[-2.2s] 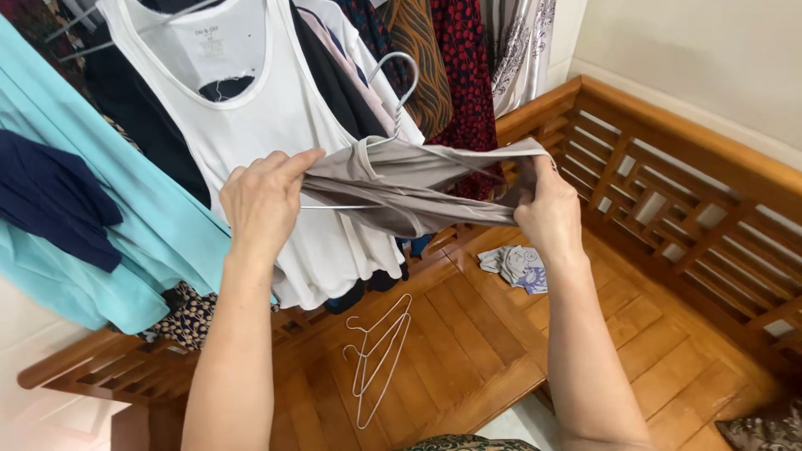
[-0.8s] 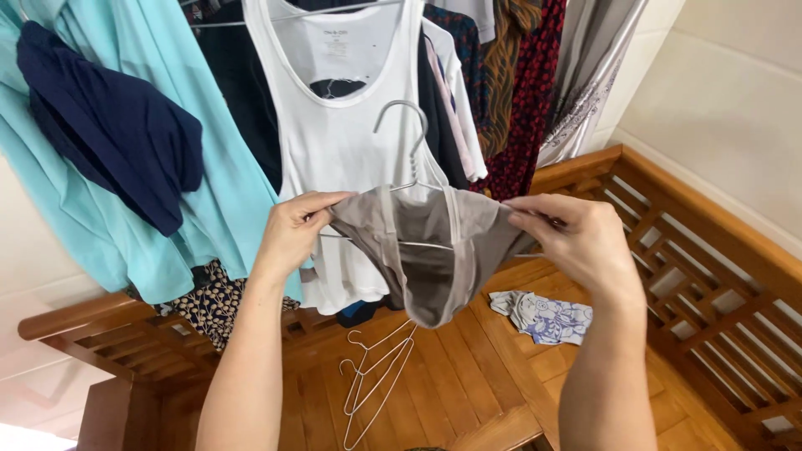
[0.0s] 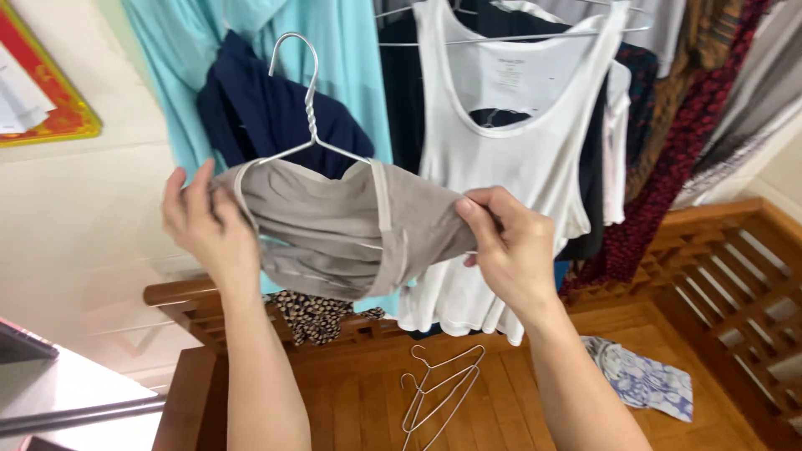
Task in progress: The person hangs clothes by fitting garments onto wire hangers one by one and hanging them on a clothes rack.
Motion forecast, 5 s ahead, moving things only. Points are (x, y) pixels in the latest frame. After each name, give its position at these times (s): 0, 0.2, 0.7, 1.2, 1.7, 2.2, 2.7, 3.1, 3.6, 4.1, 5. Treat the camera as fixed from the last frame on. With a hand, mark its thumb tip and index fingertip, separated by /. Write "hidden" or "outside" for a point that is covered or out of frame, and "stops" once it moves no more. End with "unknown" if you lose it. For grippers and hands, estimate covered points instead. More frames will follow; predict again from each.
taupe underwear: (345, 228) (298, 174) (231, 107) (237, 113) (215, 123) (215, 123) hidden hidden hidden hidden hidden
white wire hanger: (313, 157) (264, 107) (201, 47) (208, 57) (199, 57) (199, 57) hidden hidden hidden hidden hidden
light gray underwear: (606, 358) (606, 358) (606, 358) (606, 358) (606, 358) (606, 358) (606, 358) (606, 358) (606, 358) (606, 358) (665, 320)
left hand: (224, 193)/(214, 166) (238, 149)/(221, 123) (217, 85)/(205, 63) (258, 125)/(247, 109) (296, 132)/(266, 83) (385, 195)/(359, 140) (582, 267)/(573, 225) (619, 303)/(609, 272) (579, 341)/(582, 319) (552, 361)/(562, 340) (671, 288)/(666, 288)
right hand: (463, 202)/(461, 202) (384, 148)/(387, 154) (272, 57)/(270, 54) (305, 109)/(312, 84) (338, 124)/(354, 92) (392, 174)/(418, 133) (584, 252)/(620, 227) (619, 296)/(644, 279) (583, 341)/(597, 331) (562, 360)/(567, 356) (748, 307)/(730, 294)

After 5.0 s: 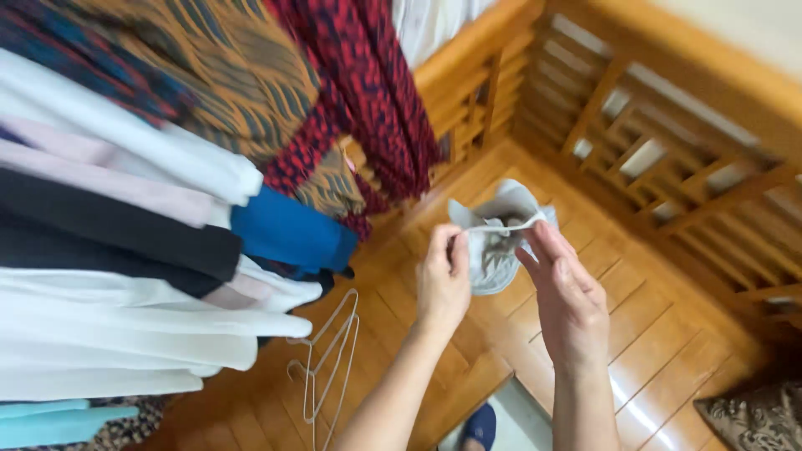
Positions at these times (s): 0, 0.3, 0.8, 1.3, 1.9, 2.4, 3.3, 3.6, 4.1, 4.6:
light gray underwear: (499, 238) (535, 338) outside outside outside outside outside outside outside outside
left hand: (465, 237)/(463, 234) (539, 348)/(522, 306) outside outside outside outside outside outside outside outside
right hand: (559, 263)/(539, 226) (693, 366)/(666, 260) outside outside unknown

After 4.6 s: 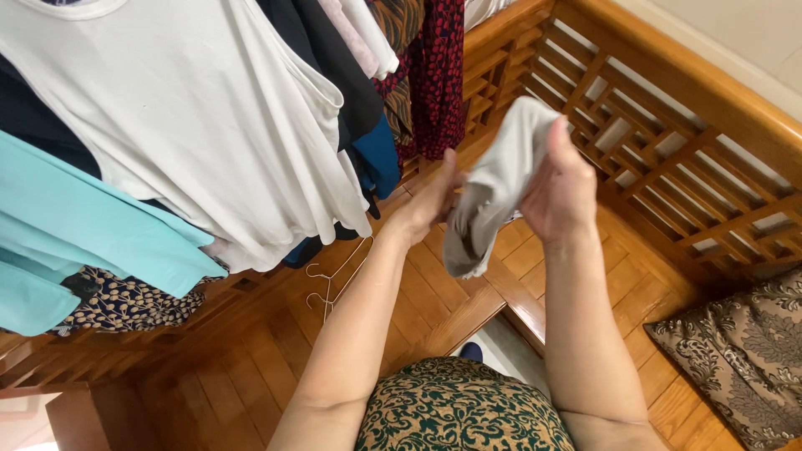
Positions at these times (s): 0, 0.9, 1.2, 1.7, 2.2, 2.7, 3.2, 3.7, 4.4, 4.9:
light gray underwear: (499, 185) (489, 158) (499, 164) (445, 201) (490, 206) (475, 227) (376, 195) (399, 236) (346, 296) (345, 340)
left hand: (456, 164)/(483, 179) (472, 176)/(468, 154) (412, 155)/(421, 140) (436, 146)/(449, 136) (440, 161)/(454, 135) (476, 154)/(488, 131) (299, 150)/(308, 128) (302, 248)/(315, 231) (295, 315)/(293, 314) (307, 340)/(306, 341)
right hand: (566, 121)/(521, 113) (545, 121)/(542, 132) (610, 106)/(604, 115) (483, 184)/(468, 188) (512, 147)/(505, 157) (528, 150)/(540, 139) (470, 212)/(473, 190) (476, 209)/(462, 194) (394, 259)/(382, 258) (370, 308)/(367, 314)

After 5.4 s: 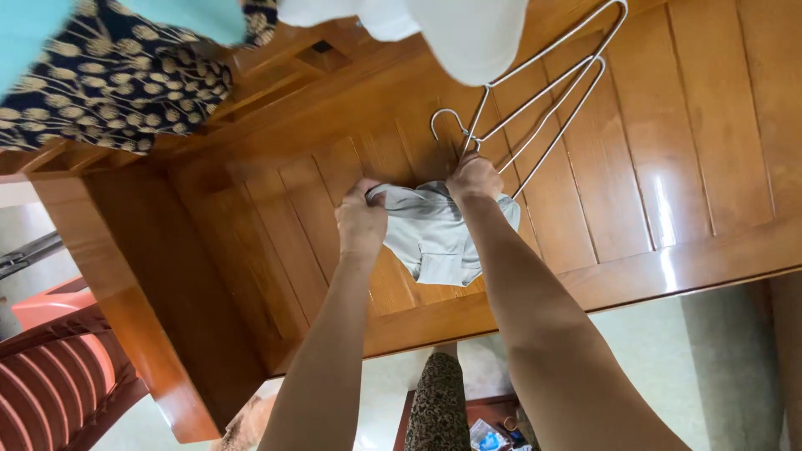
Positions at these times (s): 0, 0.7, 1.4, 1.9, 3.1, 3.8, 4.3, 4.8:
light gray underwear: (432, 236) (485, 274) hidden hidden hidden hidden hidden hidden
white wire hanger: (520, 94) outside hidden hidden hidden hidden hidden hidden
left hand: (379, 195)/(379, 187) (437, 190)/(429, 179) unknown
right hand: (456, 167)/(464, 163) (613, 264)/(623, 254) unknown

